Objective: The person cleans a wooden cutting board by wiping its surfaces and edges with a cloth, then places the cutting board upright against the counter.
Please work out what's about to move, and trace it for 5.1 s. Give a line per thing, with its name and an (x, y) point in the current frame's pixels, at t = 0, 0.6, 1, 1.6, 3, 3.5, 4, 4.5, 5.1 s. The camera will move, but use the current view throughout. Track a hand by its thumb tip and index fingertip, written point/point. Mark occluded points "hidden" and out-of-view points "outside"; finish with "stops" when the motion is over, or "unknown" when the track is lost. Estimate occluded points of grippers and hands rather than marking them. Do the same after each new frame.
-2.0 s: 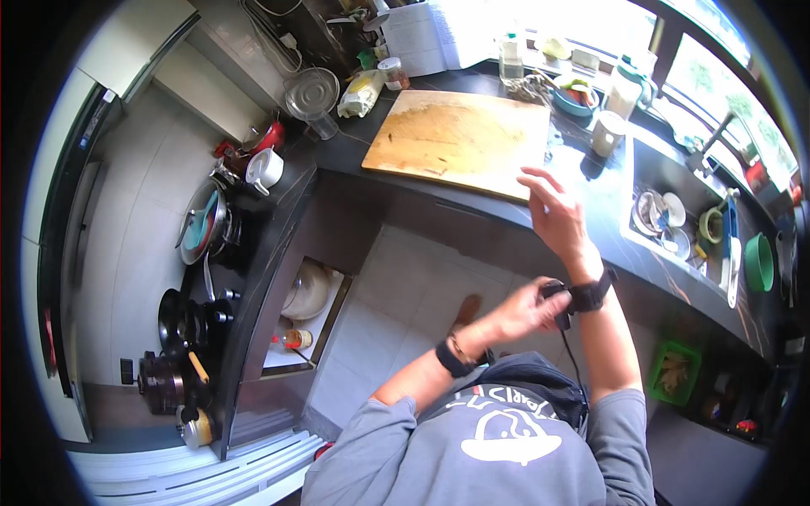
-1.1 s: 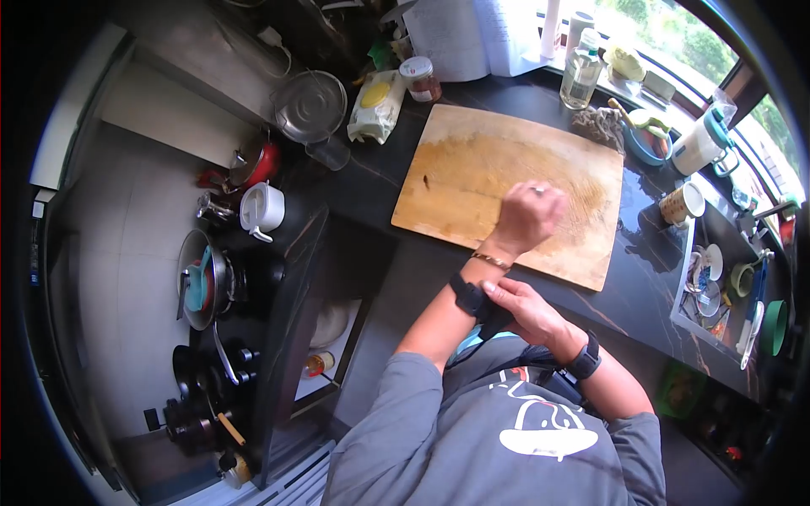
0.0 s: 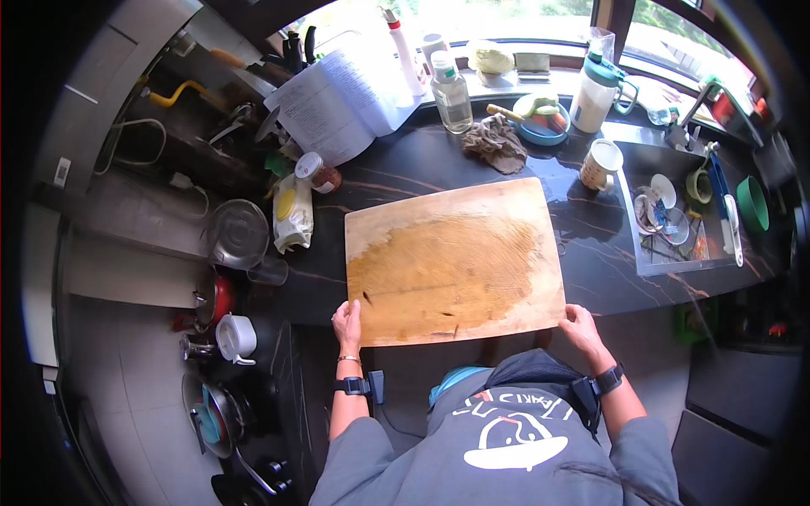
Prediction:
wooden cutting board: (453, 263) (450, 266) (465, 260) (482, 262) (474, 269) (464, 279) (463, 295) (524, 293) (561, 268)
left hand: (356, 300)/(351, 300) (360, 314)/(353, 327) (378, 313)/(368, 325) (400, 318)/(385, 329) (352, 348)/(387, 346) (318, 331)/(358, 314) (313, 301)/(330, 298) (343, 294)/(365, 293) (422, 322)/(442, 314)
right hand: (563, 321)/(563, 309) (574, 313)/(571, 314) (601, 303)/(599, 308) (610, 312)/(609, 316) (607, 275)/(596, 284) (614, 286)/(601, 290) (639, 313)/(622, 310) (686, 337)/(661, 328) (669, 302)/(654, 300)

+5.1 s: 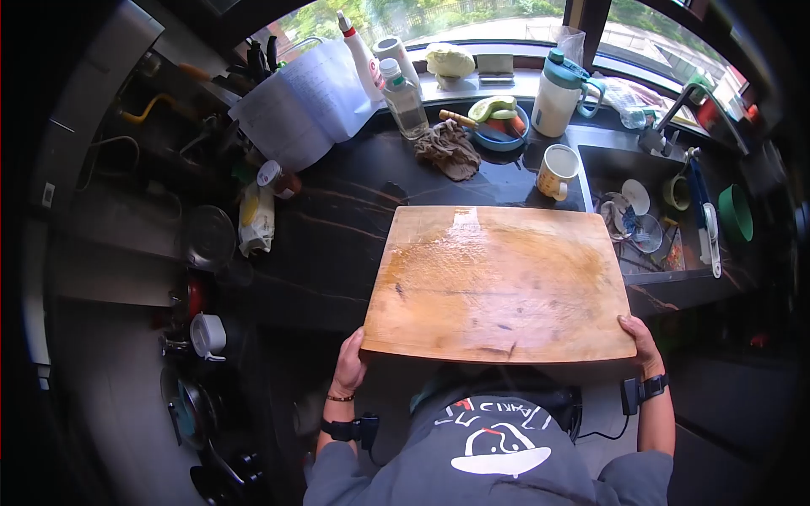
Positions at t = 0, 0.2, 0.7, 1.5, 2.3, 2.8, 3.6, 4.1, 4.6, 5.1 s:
wooden cutting board: (499, 281) (503, 281) (507, 282) (504, 287) (492, 274) (485, 275) (472, 265) (490, 275) (489, 275) (484, 276)
grey-brown cloth: (447, 148) (447, 148) (447, 148) (447, 148) (447, 148) (439, 142) (464, 177) (476, 280) (573, 270) (376, 310)
left hand: (356, 329)/(378, 322) (362, 332)/(381, 334) (389, 330)/(390, 347) (369, 345)/(379, 353) (388, 322)/(388, 340) (387, 326)/(393, 344) (387, 301)/(388, 310) (376, 327)/(375, 331) (381, 327)/(394, 331) (378, 329)/(387, 322)
right hand: (622, 319)/(607, 316) (623, 308)/(605, 314) (608, 312)/(597, 321) (604, 316)/(596, 324) (585, 288)/(599, 291) (438, 166)/(440, 138) (462, 179)/(469, 154) (475, 313)/(476, 279) (568, 291)/(572, 275) (374, 339)/(371, 327)

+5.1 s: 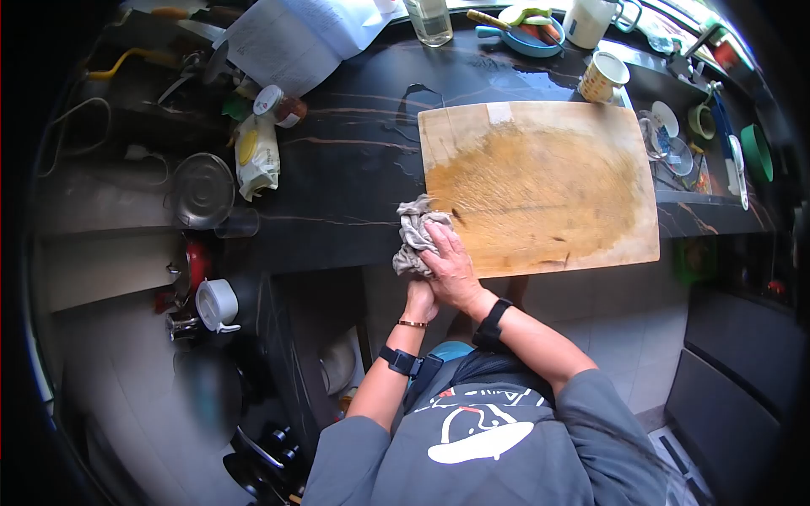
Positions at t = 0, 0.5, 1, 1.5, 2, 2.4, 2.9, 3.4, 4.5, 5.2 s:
grey-brown cloth: (419, 234) (637, 224) (466, 197) (582, 135) (524, 105) (421, 192) (422, 168) (436, 201) (647, 207) (612, 133)
left hand: (425, 257)/(433, 247) (436, 264)/(446, 261) (437, 263)/(448, 262) (437, 264)/(447, 261) (438, 264)/(446, 260) (439, 265)/(449, 262) (439, 259)/(448, 260) (431, 260)/(451, 270) stops
right hand: (427, 267)/(422, 252) (641, 247)/(649, 228) (472, 230)/(457, 214) (604, 156)/(603, 141) (525, 119)/(522, 107) (447, 213)/(434, 204) (449, 169)/(431, 159) (450, 227)/(430, 205) (676, 199)/(675, 182) (621, 145)/(627, 121)

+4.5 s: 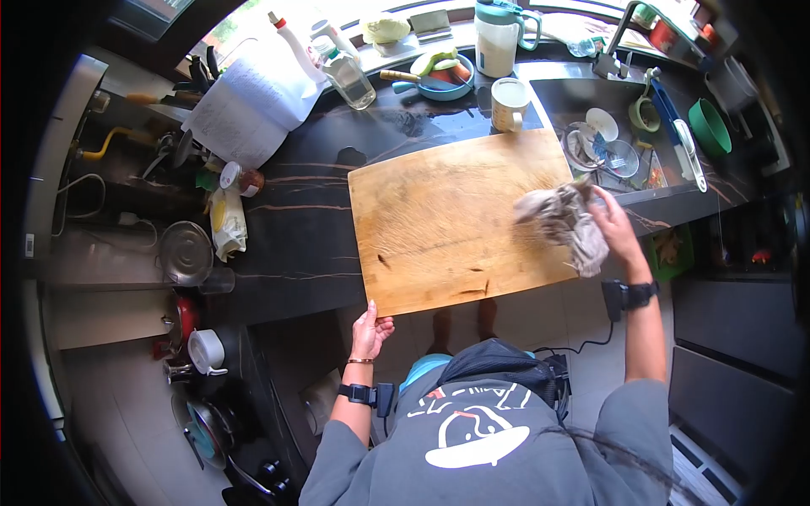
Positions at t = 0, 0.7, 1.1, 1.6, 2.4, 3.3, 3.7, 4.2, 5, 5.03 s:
grey-brown cloth: (564, 221) (528, 155) (522, 152) (402, 171) (419, 296) (539, 224) (537, 179) (538, 178) (393, 290) (410, 285)
left hand: (370, 301)/(383, 310) (369, 302)/(382, 311) (371, 301)/(383, 310) (372, 302)/(384, 311) (338, 306)/(382, 310) (366, 296)/(381, 299) stops
right hand: (589, 206)/(591, 189) (537, 166)/(539, 141) (514, 160)/(521, 138) (380, 187)/(385, 161) (445, 315)/(423, 302) (584, 205)/(596, 180) (545, 185)/(544, 161) (551, 191)/(548, 167) (414, 299)/(400, 285) (434, 295)/(421, 281)

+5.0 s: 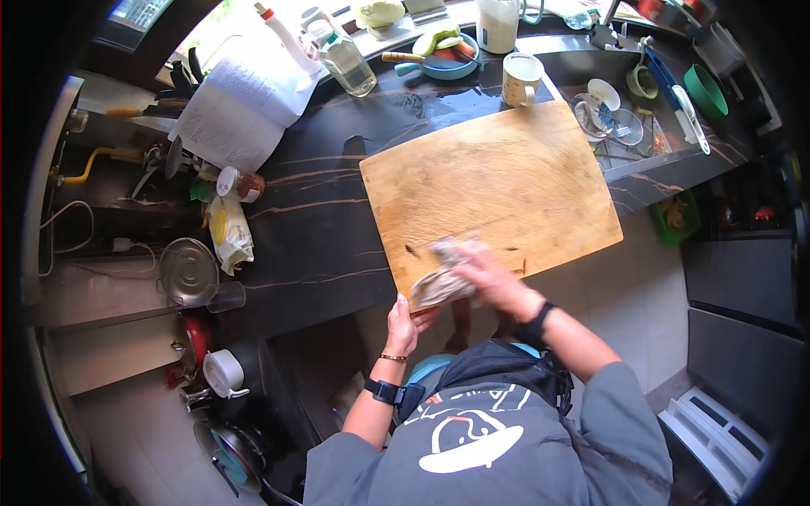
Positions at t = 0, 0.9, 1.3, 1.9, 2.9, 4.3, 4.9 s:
grey-brown cloth: (445, 273) (392, 260) (555, 151) (366, 209) (552, 121) (395, 308) (351, 182)
left hand: (402, 294)/(419, 291) (400, 293)/(417, 294) (401, 294)/(415, 293) (401, 294)/(414, 294) (399, 295)/(410, 295) (372, 308)/(407, 292) (387, 305)/(422, 298)
right hand: (471, 281)/(458, 267) (411, 273)/(396, 260) (576, 162)/(568, 143) (379, 216)/(373, 212) (580, 127)/(565, 111) (410, 328)/(396, 320) (376, 176)/(366, 172)

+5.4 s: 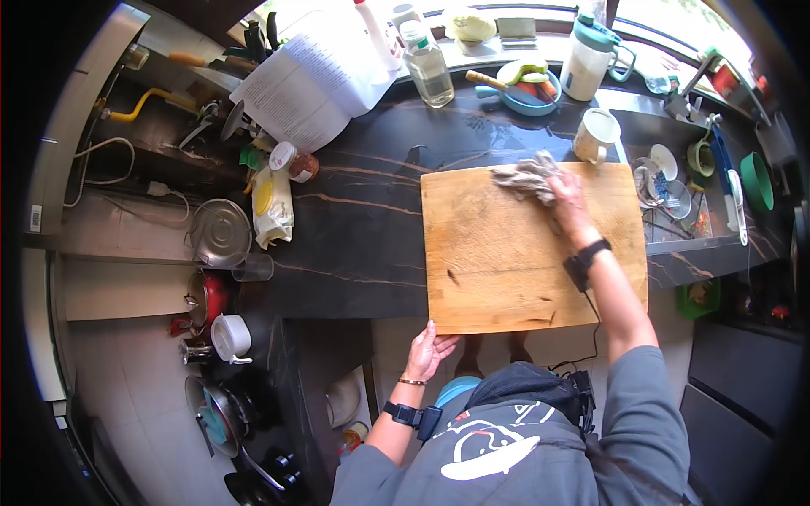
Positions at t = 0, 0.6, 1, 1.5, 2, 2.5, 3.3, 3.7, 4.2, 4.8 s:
wooden cutting board: (535, 247) (538, 246) (541, 247) (551, 245) (552, 251) (572, 285) (584, 251) (581, 244) (559, 229) (512, 233)
grey-brown cloth: (532, 177) (512, 261) (539, 314) (652, 296) (641, 292) (669, 295) (735, 226) (754, 224) (731, 206) (684, 188)
left hand: (429, 322)/(447, 322) (430, 322)/(448, 322) (430, 321)/(446, 323) (452, 349)/(446, 315) (443, 320)/(457, 298) (440, 361)/(461, 333) (429, 288)/(390, 259) (440, 289)/(418, 250) (447, 242)/(420, 223) (434, 244)/(410, 229)
right hand: (561, 193)/(548, 178) (500, 280)/(497, 276) (548, 336)/(542, 328) (637, 326)/(655, 303) (634, 308)/(633, 293) (682, 314)/(682, 297) (738, 242)/(748, 213) (764, 227)/(770, 213) (719, 219)/(732, 188) (638, 182)/(658, 162)

